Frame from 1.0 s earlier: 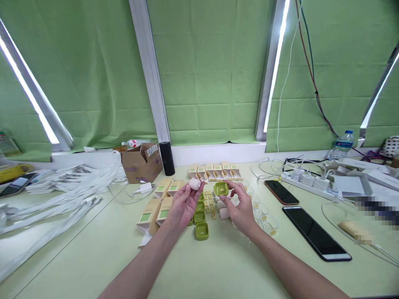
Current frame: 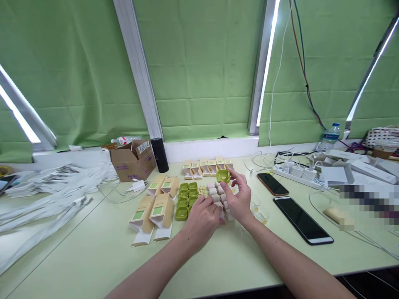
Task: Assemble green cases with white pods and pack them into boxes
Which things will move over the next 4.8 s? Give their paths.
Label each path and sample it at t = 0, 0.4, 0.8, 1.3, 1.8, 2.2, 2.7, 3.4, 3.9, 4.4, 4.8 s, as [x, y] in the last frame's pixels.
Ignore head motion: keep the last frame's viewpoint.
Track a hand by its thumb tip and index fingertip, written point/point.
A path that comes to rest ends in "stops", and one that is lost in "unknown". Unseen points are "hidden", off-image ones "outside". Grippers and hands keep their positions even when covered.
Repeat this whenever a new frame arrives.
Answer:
green square case: [223, 176] [221, 177] [221, 178] [219, 179] [209, 190] [203, 188] [208, 193] stops
left hand: [225, 217]/[219, 219] [226, 221]/[222, 217] [225, 220]/[220, 215] [222, 213]/[219, 212] [202, 199]/[207, 189] [199, 192]/[198, 190] [201, 193]/[201, 204] [203, 196]/[206, 192] [202, 195]/[203, 198] [205, 196]/[203, 199] [205, 198]/[203, 189]
right hand: [224, 181]/[228, 168] [222, 182]/[226, 170] [221, 183]/[225, 171] [219, 185]/[222, 172] [208, 197]/[209, 184] [207, 203]/[209, 186] [208, 201]/[210, 189] [210, 199]/[209, 187] [209, 201]/[206, 187] [208, 201]/[204, 185] [210, 197]/[205, 182]

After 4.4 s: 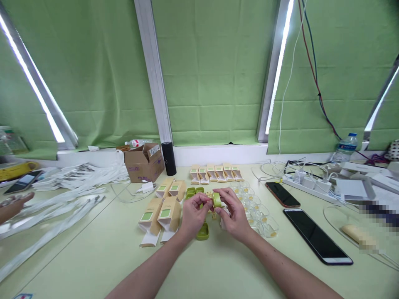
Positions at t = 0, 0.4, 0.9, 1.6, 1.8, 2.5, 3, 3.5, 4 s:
left hand: [213, 201]/[211, 204] [213, 203]/[211, 194] [213, 205]/[215, 190] [213, 207]/[215, 195] [213, 208]/[216, 197] [213, 206]/[216, 196] stops
right hand: [216, 206]/[212, 190] [217, 202]/[214, 187] [218, 206]/[219, 185] [222, 201]/[215, 198] [223, 201]/[214, 199] [223, 200]/[218, 203] stops

